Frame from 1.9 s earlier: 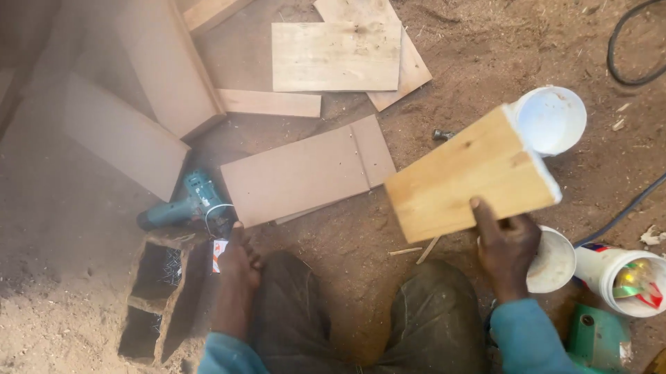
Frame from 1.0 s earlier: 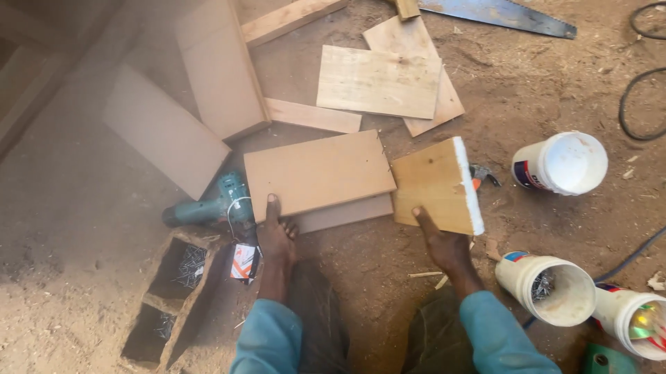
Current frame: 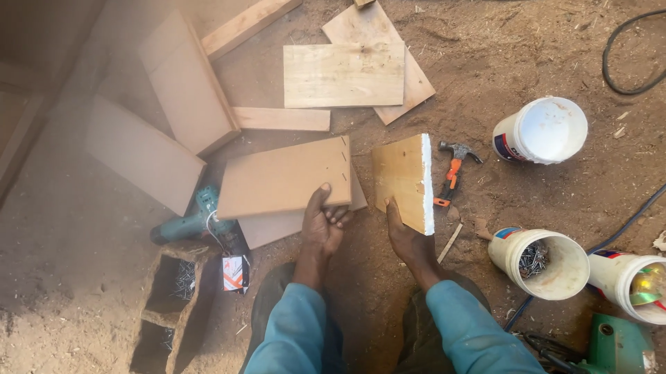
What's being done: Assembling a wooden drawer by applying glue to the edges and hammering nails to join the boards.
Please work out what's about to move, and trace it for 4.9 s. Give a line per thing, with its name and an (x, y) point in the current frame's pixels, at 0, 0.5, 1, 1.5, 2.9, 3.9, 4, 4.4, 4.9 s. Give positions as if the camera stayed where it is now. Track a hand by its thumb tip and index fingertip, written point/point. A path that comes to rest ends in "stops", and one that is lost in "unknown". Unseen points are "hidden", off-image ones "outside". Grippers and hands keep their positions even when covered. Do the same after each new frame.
yellow plywood board with glued edge: (404, 183) (408, 181) (392, 166) (386, 166) stops
left hand: (329, 182)/(327, 192) (376, 228)/(365, 205) (385, 235)/(368, 217) (372, 232)/(356, 204) (373, 234)/(356, 197) (363, 226)/(350, 194) stops
right hand: (388, 206)/(397, 192) (377, 214)/(388, 192) (375, 220)/(387, 178) (376, 220)/(385, 178) (380, 217)/(390, 173) (381, 211)/(389, 173) stops

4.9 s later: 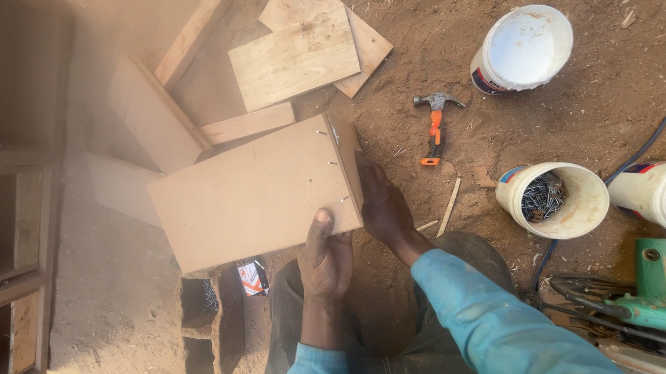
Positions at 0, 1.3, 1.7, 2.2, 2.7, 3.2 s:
orange and black claw hammer: (435, 127) (426, 113) (422, 109) (351, 155) (382, 135) (344, 169)
left hand: (326, 219)/(315, 188) (340, 212)/(343, 194) (346, 208)/(362, 204) (339, 219)/(363, 216) (335, 227)/(349, 213) (331, 232)/(353, 218)
right hand: (361, 196)/(355, 152) (423, 135)/(426, 127) (421, 157)/(433, 96) (382, 203)/(360, 143) (409, 183)/(395, 126) (387, 204)/(360, 160)

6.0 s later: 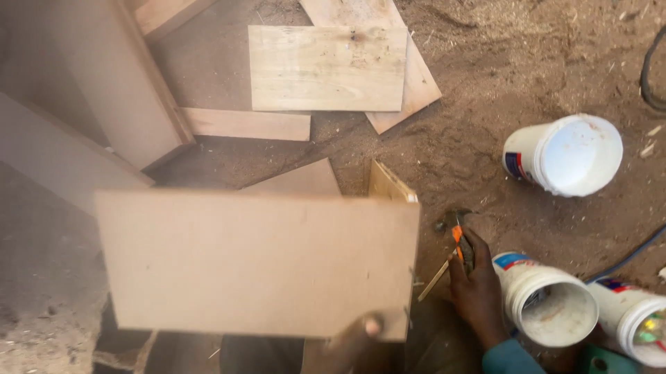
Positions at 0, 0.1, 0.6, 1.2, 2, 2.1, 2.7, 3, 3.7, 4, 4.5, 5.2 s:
yellow plywood board with glued edge: (388, 184) (396, 178) (408, 228) (414, 235) (414, 234) (417, 235) (427, 242) (419, 247) hidden hidden hidden hidden
tan MDF board with nails: (260, 265) (266, 256) (291, 269) (305, 279) (304, 274) (307, 277) (321, 288) (306, 295) (250, 295) (245, 297) (246, 295) (244, 289)
orange and black claw hammer: (458, 236) (464, 239) (483, 242) (483, 244) (486, 242) (488, 244) (410, 317) (407, 321) outside outside outside outside
left hand: (376, 326)/(363, 290) (372, 330)/(372, 301) (372, 296)/(349, 255) (359, 294)/(353, 281) (348, 295)/(359, 287) (351, 297)/(363, 292) (358, 307)/(374, 315) (354, 307)/(377, 314) (352, 321)/(360, 323) (345, 328)/(355, 327) (340, 337)/(355, 321) (347, 345)/(364, 334)
right hand: (455, 261)/(465, 231) (459, 264)/(471, 232) (473, 265)/(483, 234) (477, 266)/(485, 236) (482, 256)/(495, 231) (482, 259)/(491, 237) (433, 331)/(403, 298) (426, 333)/(402, 308) outside outside outside outside

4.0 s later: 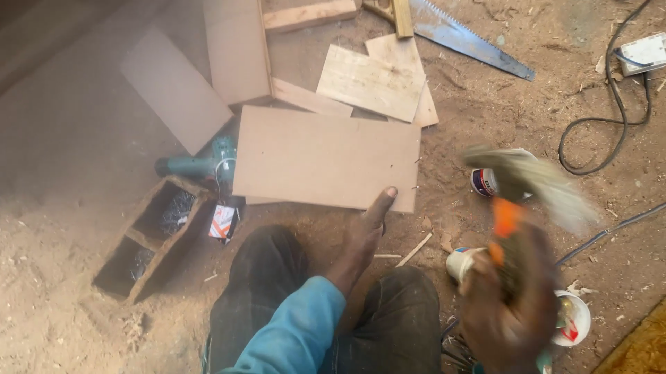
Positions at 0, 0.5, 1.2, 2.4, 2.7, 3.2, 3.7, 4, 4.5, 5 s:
orange and black claw hammer: (508, 216) (511, 254) (437, 210) (477, 225) (456, 225) (473, 215) (467, 194) (463, 186) (457, 190) (448, 191)
left hand: (390, 192)/(389, 206) (388, 193)/(390, 202) (390, 200)/(394, 212) (391, 197)/(394, 217) (390, 197)/(394, 203) (390, 201)/(393, 220) (393, 202)/(393, 203) (391, 207)/(387, 199) (393, 201)/(393, 203) (390, 196)/(388, 219)
right hand: (486, 257)/(525, 218) (456, 255)/(452, 244) (433, 247)/(444, 208) (458, 260)/(480, 227) (446, 253)/(472, 224) (458, 248)/(477, 209) (468, 226)/(483, 207) (455, 230)/(473, 197) (453, 225)/(474, 185) (444, 220)/(464, 187)

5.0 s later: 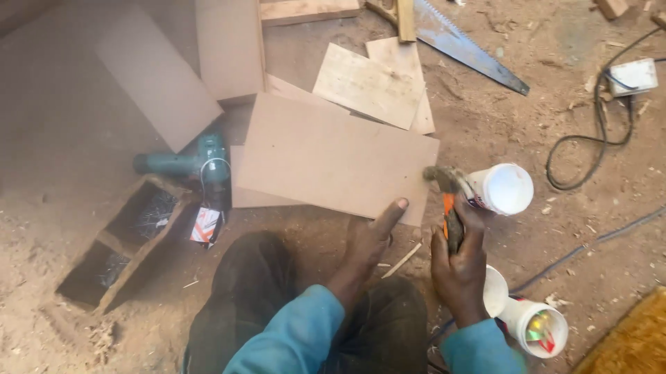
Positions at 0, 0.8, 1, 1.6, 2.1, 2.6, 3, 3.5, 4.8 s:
yellow plywood board with glued edge: hidden hidden (418, 153) (405, 133) (394, 118) (403, 118) (412, 129) (450, 119) (406, 154)
tan MDF board with nails: (337, 159) (328, 155) (332, 146) (323, 113) (314, 101) (332, 109) (355, 169) (381, 157) (354, 228)
orange and black claw hammer: (450, 205) (440, 243) (450, 247) (430, 195) stops
short wooden batten: (307, 97) (307, 97) (307, 97) (307, 97) (307, 97) (307, 97) (307, 97) (340, 42) (401, 164)
left hand: (394, 207)/(388, 230) (380, 186)/(383, 196) (362, 161)/(371, 167) (356, 88)/(367, 108) (349, 131)/(358, 150) (350, 116)/(350, 125) (321, 101)/(319, 72) (345, 60)/(332, 41) (358, 223)/(349, 210)
right hand: (449, 235)/(472, 204) (442, 252)/(442, 239) (456, 246)/(450, 241) (404, 198)/(418, 176) (404, 148)/(404, 142) (428, 145)/(427, 139) (442, 144)/(437, 134) (453, 154)/(450, 145) (405, 165)/(404, 167)

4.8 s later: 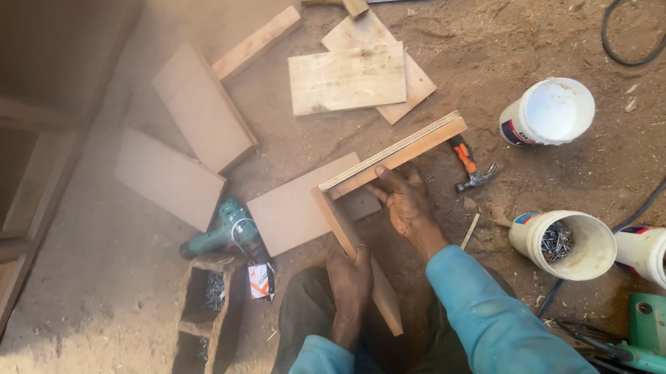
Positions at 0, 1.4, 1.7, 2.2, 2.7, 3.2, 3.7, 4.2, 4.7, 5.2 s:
yellow plywood board with glued edge: (389, 152) (343, 160) (347, 183) (327, 182) (328, 183) (330, 185) (333, 183) (330, 182) (327, 185) (325, 187)
tan MDF board with nails: (357, 260) (410, 214) (405, 208) (372, 214) (377, 214) (385, 215) (380, 206) (371, 212) stops
short wooden batten: (396, 158) (346, 181) (353, 199) (349, 204) (343, 204) (371, 188) (357, 216) (358, 191) (349, 201) (346, 201)
left hand: (361, 251)/(352, 238) (350, 264)/(350, 265) (350, 260)/(349, 262) (310, 224)/(301, 200) (309, 220)/(305, 200) (314, 224)/(307, 200) (314, 223)/(311, 200) (318, 222)/(308, 196) stops
right hand: (381, 173)/(394, 164) (329, 210)/(341, 177) (332, 222)/(339, 195) (323, 221)/(331, 202) (320, 220)/(324, 204) (355, 214)/(351, 200) (342, 186)/(336, 206) (342, 218)/(341, 194) (335, 220)/(335, 194) (331, 221)/(339, 200)

